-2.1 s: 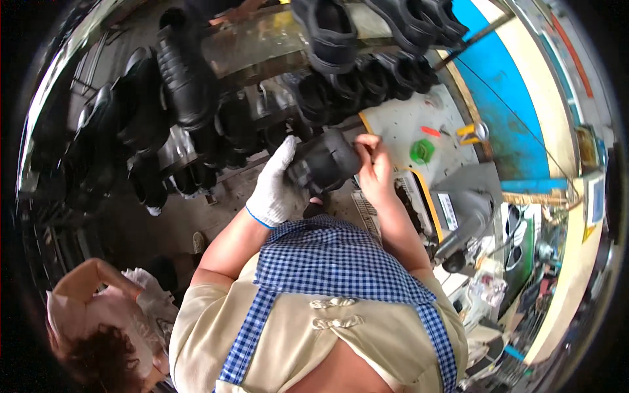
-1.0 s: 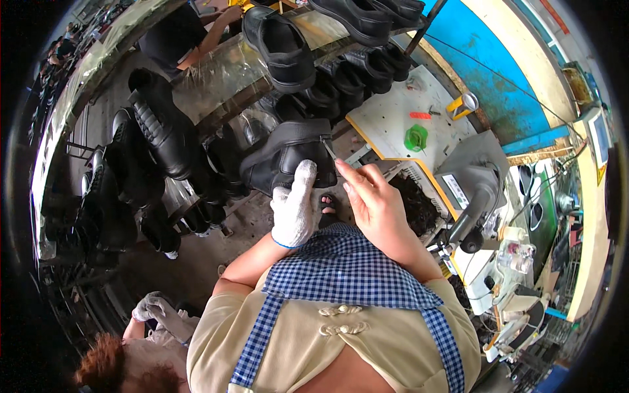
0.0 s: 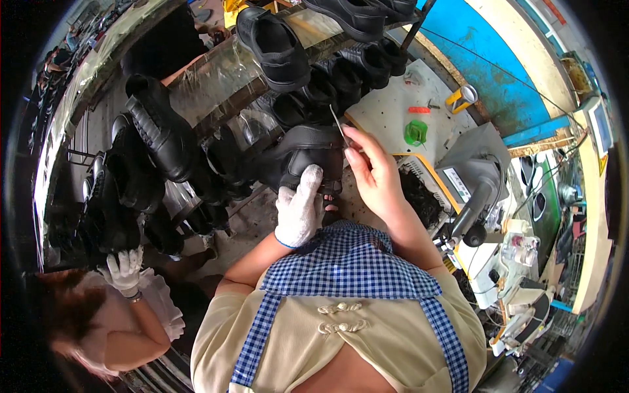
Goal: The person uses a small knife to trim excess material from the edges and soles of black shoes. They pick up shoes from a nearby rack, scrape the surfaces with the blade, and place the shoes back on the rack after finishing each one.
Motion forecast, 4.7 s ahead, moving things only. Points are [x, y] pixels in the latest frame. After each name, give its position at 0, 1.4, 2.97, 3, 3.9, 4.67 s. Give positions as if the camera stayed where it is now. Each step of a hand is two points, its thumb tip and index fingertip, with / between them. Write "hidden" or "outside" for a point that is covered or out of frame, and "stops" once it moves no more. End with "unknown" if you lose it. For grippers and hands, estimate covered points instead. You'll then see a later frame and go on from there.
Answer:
small knife with yellow handle: [342, 131] [365, 161] hidden hidden [280, 157] hidden
black shoe: [298, 157] [258, 193] [274, 177] [276, 177] [238, 142] [238, 142]
black shoe: hidden hidden hidden hidden [230, 165] [269, 188]
left hand: [312, 163]/[324, 167] [284, 180]/[259, 143] [258, 146]/[254, 134] [253, 141]/[250, 133] [236, 173]/[230, 174] [305, 218]/[297, 208]
right hand: [346, 149]/[346, 126] [355, 175]/[352, 169] [325, 211]/[330, 192] [323, 214]/[329, 193] [277, 170]/[276, 149] [309, 192]/[308, 172]

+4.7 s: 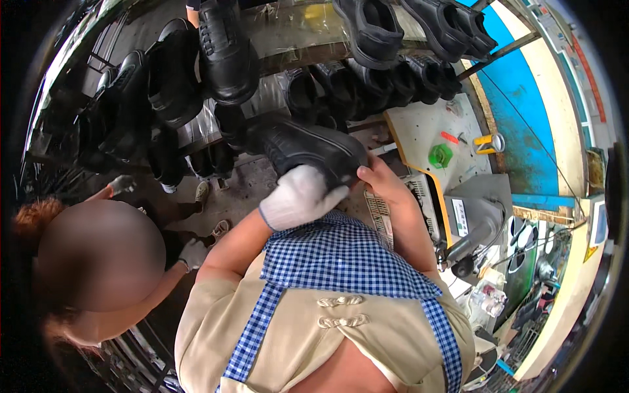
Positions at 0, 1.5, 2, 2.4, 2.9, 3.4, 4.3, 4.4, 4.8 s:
small knife with yellow handle: hidden [387, 155] [355, 192] [346, 191] [354, 179] [325, 170] [267, 153] [277, 158] [254, 190]
black shoe: [310, 149] [307, 153] [311, 193] [317, 197] [296, 164] [279, 149] [258, 115] stops
black shoe: [232, 125] [232, 125] [232, 125] [232, 125] [232, 125] [233, 136] [237, 160] [244, 173] [242, 190]
left hand: [338, 192]/[331, 179] [314, 149]/[302, 104] [344, 193]/[347, 152] [346, 198]/[352, 163] [294, 128]/[293, 108] [242, 113]/[234, 109] [210, 165]/[226, 159] [212, 172]/[232, 162] [240, 199]/[247, 189]
right hand: [350, 168]/[348, 150] [373, 168]/[372, 170] [372, 187]/[370, 179] [367, 188]/[370, 179] [337, 190]/[348, 182] [316, 166]/[314, 158] [259, 176]/[260, 145] [259, 177]/[260, 149] [263, 191]/[253, 180]

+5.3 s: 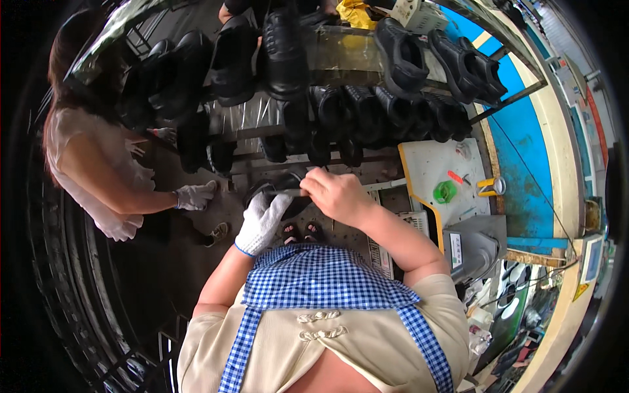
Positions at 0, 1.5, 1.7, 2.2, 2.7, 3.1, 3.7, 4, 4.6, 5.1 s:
small knife with yellow handle: [297, 193] [299, 190] [294, 185] [283, 163] [279, 174] [273, 173] [252, 137] [281, 141] hidden hidden
black shoe: [278, 194] [275, 189] [267, 186] [270, 180] [238, 182] [233, 181] [229, 182] [251, 169] [251, 167] [254, 177]
left hand: [285, 197]/[284, 190] [293, 191]/[290, 190] [284, 192]/[281, 188] [253, 178]/[267, 167] [269, 202]/[252, 175] [264, 195]/[247, 174] [252, 177]/[249, 170] [245, 174]/[254, 163] [265, 212]/[262, 188] [234, 170]/[209, 150]
right hand: [309, 193]/[311, 189] [310, 184]/[313, 178] [300, 182]/[305, 174] [297, 178]/[289, 162] [297, 189]/[283, 175] [291, 191]/[276, 175] [263, 158]/[256, 138] [274, 158]/[270, 146] [305, 170]/[286, 177] [298, 183]/[287, 188]

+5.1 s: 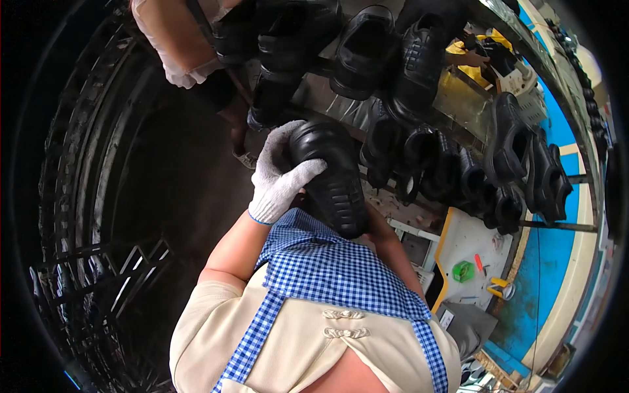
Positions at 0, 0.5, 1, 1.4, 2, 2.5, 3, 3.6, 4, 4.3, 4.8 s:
small knife with yellow handle: hidden hidden [344, 156] [347, 202] hidden hidden hidden hidden hidden hidden hidden
black shoe: [329, 177] [323, 172] [352, 125] stops
small wooden folding stool: hidden hidden hidden hidden hidden [335, 303] [330, 301] [322, 300] [329, 270] hidden hidden
left hand: [321, 163]/[302, 126] [301, 134]/[294, 122] [296, 157]/[292, 144] [314, 187]/[315, 178] [316, 248]/[307, 240] [313, 221]/[306, 221] [311, 217]/[312, 212] [317, 223]/[316, 221] [331, 220]/[333, 217] [334, 226]/[339, 222] [327, 251]/[330, 243]
right hand: [356, 198]/[342, 195] [352, 204]/[330, 211] [359, 138]/[335, 142] [340, 199]/[332, 204] [349, 283]/[347, 286] [317, 295]/[315, 298] [319, 287]/[319, 287] [308, 279]/[309, 282] [329, 262]/[326, 265] [350, 248]/[349, 251] [378, 230]/[371, 230]

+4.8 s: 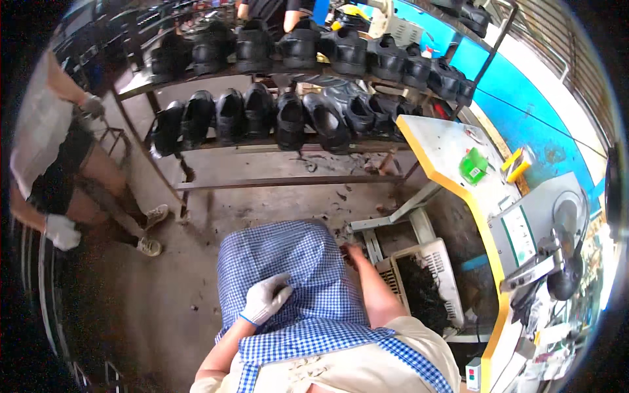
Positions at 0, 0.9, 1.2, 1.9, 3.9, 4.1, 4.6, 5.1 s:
small knife with yellow handle: hidden [310, 190] [307, 194] [316, 184] [364, 121] [366, 121] [301, 194] [299, 196]
left hand: [288, 289]/[286, 276] [256, 209]/[258, 203] [266, 198]/[266, 195] [260, 212]/[258, 204] [265, 220]/[264, 211] [267, 219]/[266, 209] [269, 219]/[267, 210] [237, 187]/[238, 183]
right hand: [345, 240]/[338, 247] [303, 195]/[295, 205] [300, 196]/[294, 207] [310, 186]/[306, 190] [364, 122]/[373, 114] [362, 123]/[370, 116] [300, 195]/[306, 198] [299, 197]/[305, 199]

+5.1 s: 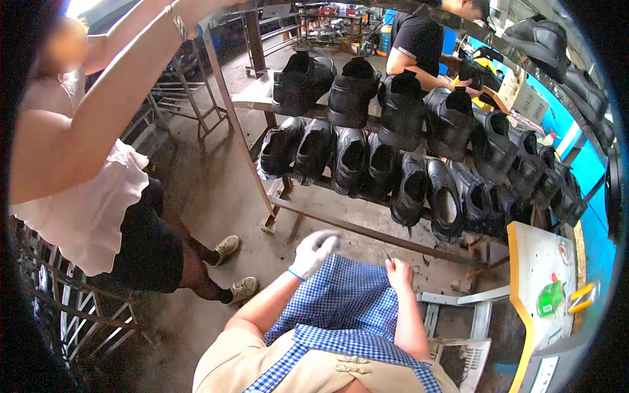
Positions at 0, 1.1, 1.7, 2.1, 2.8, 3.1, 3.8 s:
small knife with yellow handle: [388, 258] [398, 258] [383, 255] [375, 284] [368, 285] [371, 298] [364, 250]
black shoe: [302, 84] [274, 117] [347, 270] [347, 254] [341, 261] [345, 262] [340, 242]
left hand: [335, 241]/[337, 235] [251, 119]/[250, 122] [323, 240]/[349, 245] [352, 263]/[359, 252] [360, 273]/[365, 265] [358, 273]/[362, 264] [329, 247]/[338, 243]
right hand: [388, 260]/[392, 263] [388, 257]/[390, 258] [357, 258]/[364, 238] [378, 266]/[370, 252] [376, 277]/[380, 265] [377, 282]/[385, 275] [374, 270]/[371, 251]

